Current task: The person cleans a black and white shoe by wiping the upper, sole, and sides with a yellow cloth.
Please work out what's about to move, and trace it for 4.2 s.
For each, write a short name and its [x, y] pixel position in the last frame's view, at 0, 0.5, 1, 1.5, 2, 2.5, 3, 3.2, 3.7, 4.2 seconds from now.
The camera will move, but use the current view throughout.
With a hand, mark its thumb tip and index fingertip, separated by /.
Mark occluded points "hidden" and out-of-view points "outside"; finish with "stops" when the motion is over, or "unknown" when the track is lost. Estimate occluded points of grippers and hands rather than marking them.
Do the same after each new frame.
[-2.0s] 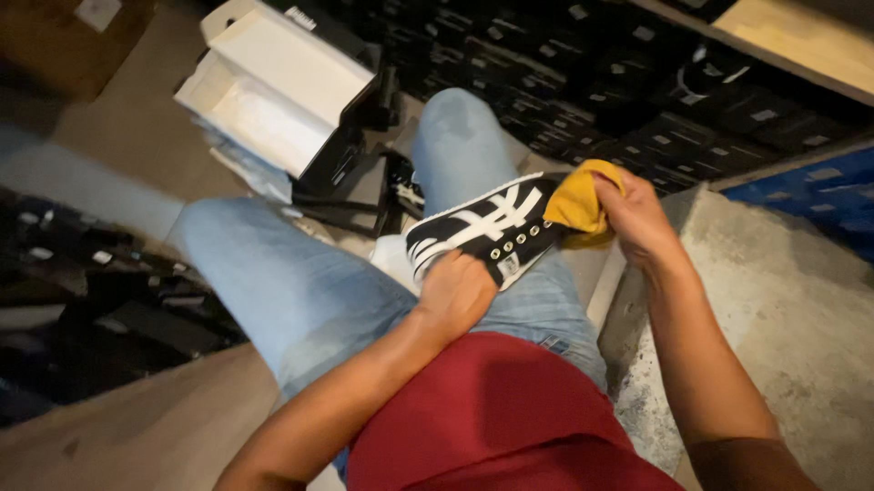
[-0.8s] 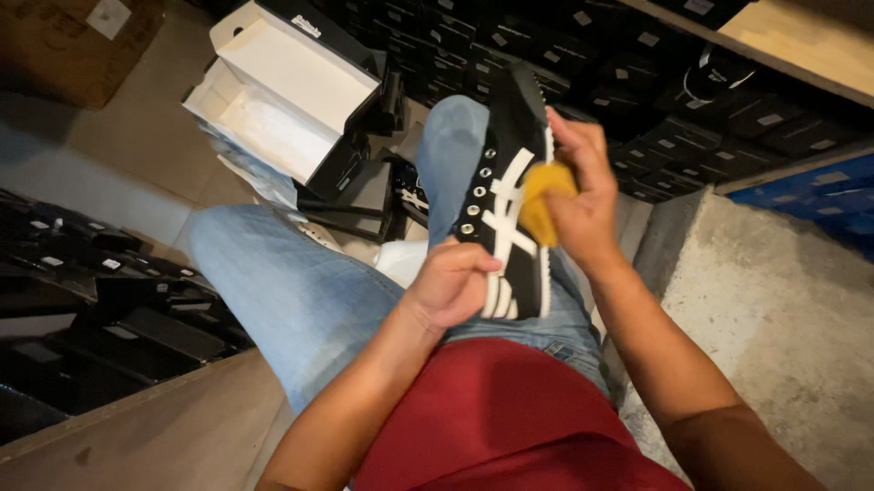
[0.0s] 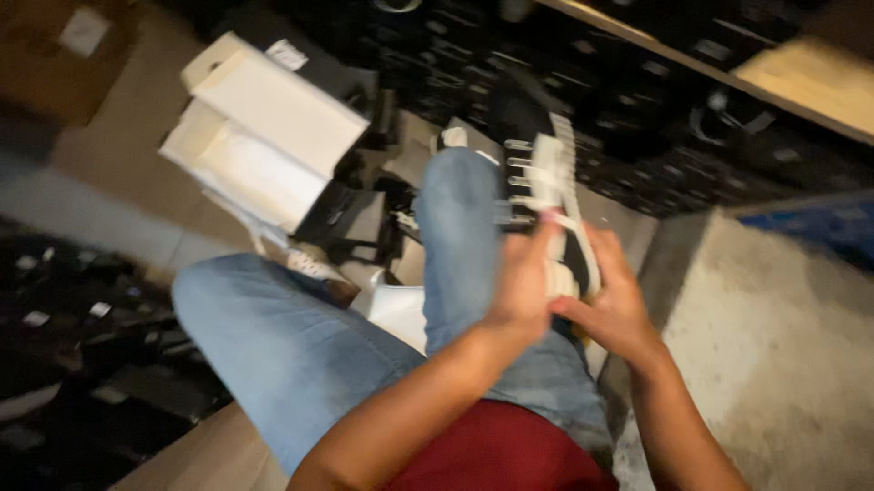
black and white sneaker: [539, 191] [563, 172] [437, 191] [404, 174] stops
black and white sneaker: [455, 139] [455, 139] [455, 139] [455, 139] [455, 139] [451, 151] [465, 116] [478, 103] [594, 296] [499, 280]
yellow cloth: [579, 329] [605, 269] [628, 214] [634, 217] [639, 221] [625, 196] [615, 207] [616, 208] [634, 322] [638, 271]
left hand: [546, 221]/[570, 246] [623, 291]/[614, 214] [480, 236]/[507, 205] [435, 215]/[450, 210] [458, 183]/[460, 159] [467, 177]/[468, 175] [467, 129]/[462, 130] [458, 123]/[451, 131] [555, 351]/[520, 350] [508, 310]/[505, 274]
right hand: [555, 310]/[578, 231] [625, 233]/[629, 265] [649, 181]/[648, 170] [621, 202]/[620, 199] [625, 212]/[629, 211] [604, 195]/[607, 199] [597, 202]/[602, 203] [595, 197]/[611, 184] [665, 241]/[670, 219] [639, 257]/[675, 206]

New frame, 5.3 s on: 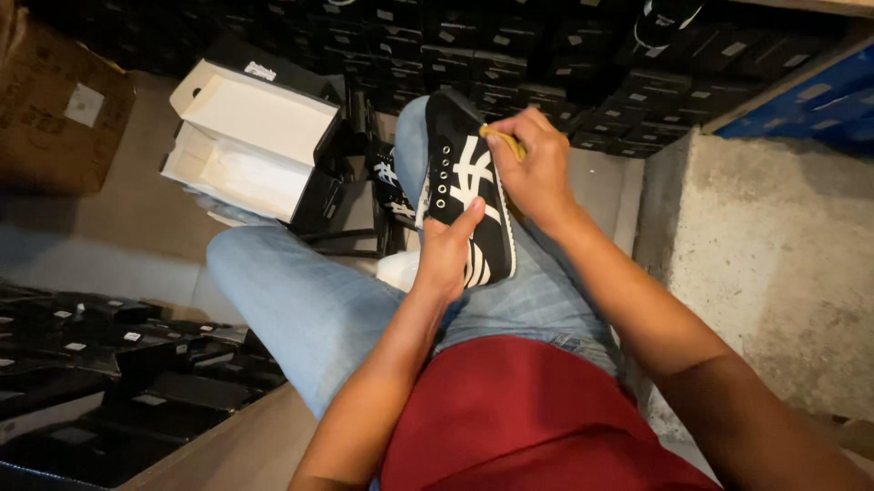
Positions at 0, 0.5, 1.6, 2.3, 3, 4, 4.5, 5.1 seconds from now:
black and white sneaker: [467, 188] [471, 192] [531, 235] [542, 234] [537, 248] [422, 225] [437, 252] [466, 251]
yellow cloth: [505, 142] [518, 219] [587, 170] [628, 121] [586, 154] [462, 255] [424, 206] [434, 153]
left hand: [487, 208]/[482, 196] [489, 224]/[488, 207] [527, 295]/[528, 277] [542, 307]/[551, 274] [521, 306]/[530, 276] [366, 209]/[362, 167] [371, 216]/[391, 173] [390, 198]/[414, 164]
right hand: [492, 146]/[493, 147] [509, 228]/[508, 229] [621, 136]/[579, 125] [656, 96]/[621, 81] [606, 132]/[574, 117] [473, 308]/[445, 287] [446, 273]/[410, 239] [465, 153]/[443, 120]

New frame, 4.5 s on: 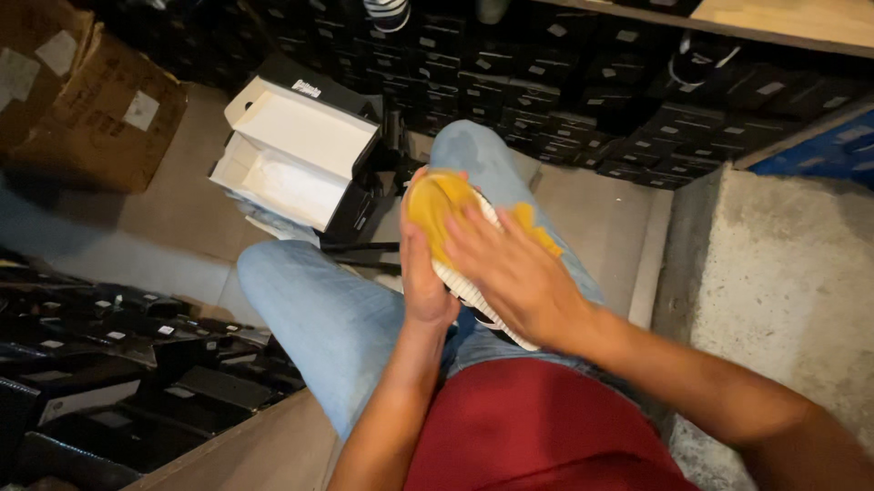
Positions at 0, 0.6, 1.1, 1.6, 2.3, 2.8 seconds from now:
black and white sneaker: [467, 266] [495, 268] [488, 257] [483, 258] [490, 265] [486, 269]
yellow cloth: [462, 221] [477, 171] [541, 280] [540, 267] [570, 256] [575, 267]
left hand: [408, 227]/[429, 188] [425, 211]/[449, 181] [428, 202]/[428, 170] [458, 191]/[427, 179] [457, 202]/[439, 178] [452, 212]/[428, 183]
right hand: [478, 286]/[446, 251] [507, 173]/[488, 142] [555, 323]/[529, 309] [541, 332]/[501, 314] [552, 309]/[539, 297] [545, 326]/[525, 307]

